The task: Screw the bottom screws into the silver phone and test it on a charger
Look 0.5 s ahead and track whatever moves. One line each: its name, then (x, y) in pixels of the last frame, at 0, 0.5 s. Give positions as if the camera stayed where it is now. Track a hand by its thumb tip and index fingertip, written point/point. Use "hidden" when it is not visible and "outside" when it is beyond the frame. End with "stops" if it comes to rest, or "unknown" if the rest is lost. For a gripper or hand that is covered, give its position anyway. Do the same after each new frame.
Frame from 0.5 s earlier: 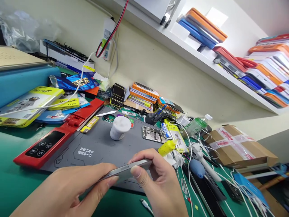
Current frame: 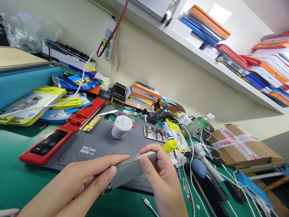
silver phone: (129, 171) (117, 174)
right hand: (143, 156)/(140, 155) (142, 146)/(139, 148)

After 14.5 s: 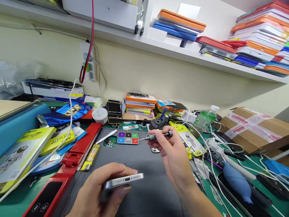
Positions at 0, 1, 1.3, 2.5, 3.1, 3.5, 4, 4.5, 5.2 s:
silver phone: (122, 183) (120, 173) (119, 173) (119, 173) (118, 174) (118, 175) stops
gray precision screwdriver: (157, 136) (149, 152) (150, 152) (160, 134) (151, 136) (149, 136) (162, 141) (159, 152) (160, 152)
left hand: (121, 179)/(120, 168) (120, 170)/(120, 151) (120, 170)/(120, 152) (117, 170)/(115, 160) unknown
right hand: (157, 130)/(162, 133) (153, 145)/(159, 145) (152, 147)/(159, 145) (159, 132)/(166, 133) (148, 135)/(150, 134) (147, 137)/(149, 135) (163, 135)/(170, 136) (163, 148)/(171, 146) (165, 150)/(174, 146)

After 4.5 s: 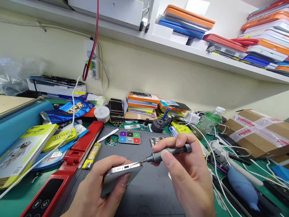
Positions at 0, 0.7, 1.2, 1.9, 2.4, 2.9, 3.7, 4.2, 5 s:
silver phone: (121, 176) (122, 177) (122, 180) (123, 180) (122, 179) (123, 178) (125, 182) (123, 181) (123, 177)
gray precision screwdriver: (163, 154) (165, 154) (172, 161) (174, 161) (172, 161) (170, 161) (170, 161) (167, 160) (144, 149)
left hand: (121, 171)/(120, 158) (122, 172)/(123, 160) (123, 173)/(123, 162) (123, 174)/(124, 163) (122, 174)/(123, 161) (121, 176)/(122, 161) (119, 179)/(126, 172) (121, 175)/(126, 163) (117, 173)/(124, 162)
right hand: (168, 150)/(177, 148) (170, 152)/(180, 148) (172, 158)/(188, 154) (173, 160)/(190, 155) (173, 159)/(189, 154) (171, 156)/(184, 151) (168, 158)/(181, 148) (164, 157)/(176, 147) (145, 148)/(141, 142)

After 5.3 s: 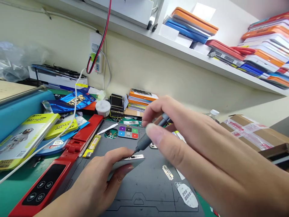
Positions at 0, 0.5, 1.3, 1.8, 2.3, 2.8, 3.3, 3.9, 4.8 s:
gray precision screwdriver: (149, 136) (149, 136) (146, 135) (145, 138) (146, 138) (164, 136) (161, 141) (159, 141) (149, 137)
right hand: (152, 129)/(148, 123) (152, 136)/(147, 124) (146, 121)/(147, 123) (139, 132)/(147, 126) (139, 134)/(143, 129) (157, 130)/(160, 124) (154, 136)/(158, 132) (154, 138)/(157, 133) (144, 119)/(153, 127)

